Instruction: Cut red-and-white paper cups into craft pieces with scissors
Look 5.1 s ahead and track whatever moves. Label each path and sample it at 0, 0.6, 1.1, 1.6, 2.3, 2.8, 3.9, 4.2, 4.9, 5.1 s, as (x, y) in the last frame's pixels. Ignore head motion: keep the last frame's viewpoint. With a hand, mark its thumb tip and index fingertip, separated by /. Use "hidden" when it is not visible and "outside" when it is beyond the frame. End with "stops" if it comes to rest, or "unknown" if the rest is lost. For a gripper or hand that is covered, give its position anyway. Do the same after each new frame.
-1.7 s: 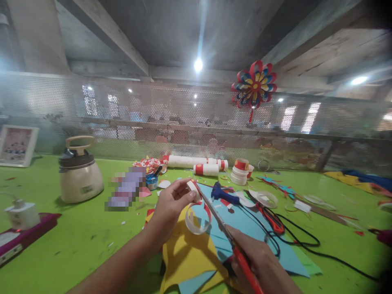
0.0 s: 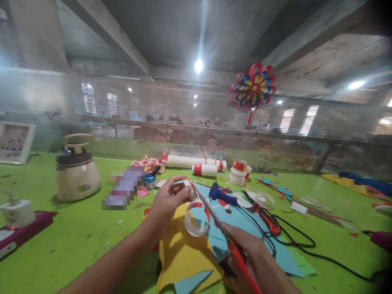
left hand: (194, 187)/(189, 179) (190, 185)/(188, 183) (193, 187)/(190, 183) (193, 187)/(190, 182) (194, 187)/(190, 183) (192, 186)/(189, 183) (190, 184)/(188, 183) (190, 184)/(188, 183) (186, 179)/(188, 183) (187, 180)/(187, 182)
right hand: (227, 252)/(211, 226) (227, 247)/(217, 246) (232, 253)/(211, 226) (232, 259)/(212, 228) (231, 258)/(212, 236) (231, 253)/(213, 236) (229, 255)/(212, 229) (230, 254)/(212, 227) (227, 249)/(211, 222) (226, 247)/(214, 220)

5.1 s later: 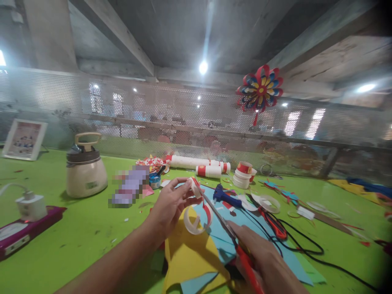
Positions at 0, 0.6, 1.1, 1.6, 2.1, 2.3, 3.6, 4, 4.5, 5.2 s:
left hand: (194, 181)/(194, 183) (198, 184)/(195, 181) (199, 184)/(195, 181) (199, 184)/(195, 182) (199, 183)/(194, 183) (198, 183)/(194, 183) (196, 182)/(192, 181) (197, 183)/(192, 181) (198, 186)/(193, 182) (199, 187)/(194, 182)
right hand: (232, 249)/(220, 222) (239, 254)/(219, 226) (240, 258)/(221, 224) (236, 258)/(217, 234) (236, 259)/(217, 239) (236, 260)/(218, 237) unknown

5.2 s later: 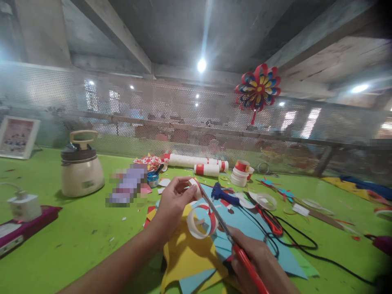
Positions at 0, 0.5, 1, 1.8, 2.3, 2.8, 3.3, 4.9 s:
right hand: (234, 257)/(215, 231) (230, 249)/(216, 225) (234, 252)/(217, 224) stops

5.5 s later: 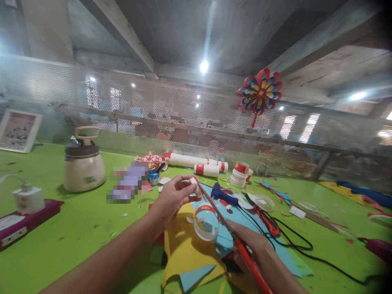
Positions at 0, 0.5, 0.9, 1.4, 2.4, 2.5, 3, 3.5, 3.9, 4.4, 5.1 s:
right hand: (232, 244)/(216, 221) (232, 249)/(215, 225) (228, 248)/(213, 226) (230, 250)/(213, 230) (237, 244)/(216, 222) (233, 246)/(213, 222) (233, 246)/(213, 219) (233, 250)/(213, 221) (233, 249)/(214, 222) (235, 251)/(212, 219) (233, 248)/(212, 216)

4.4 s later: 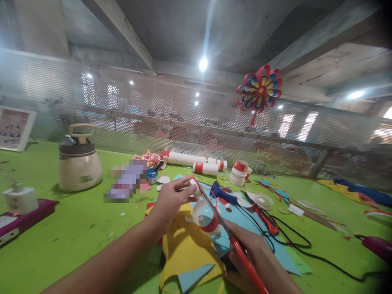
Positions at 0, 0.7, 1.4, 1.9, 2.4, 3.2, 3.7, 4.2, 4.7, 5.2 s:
left hand: (201, 185)/(199, 176) (199, 185)/(195, 179) (199, 184)/(194, 178) (198, 184)/(192, 179) (200, 186)/(194, 180) (198, 182)/(191, 176) (196, 182)/(190, 179) (199, 184)/(193, 179) stops

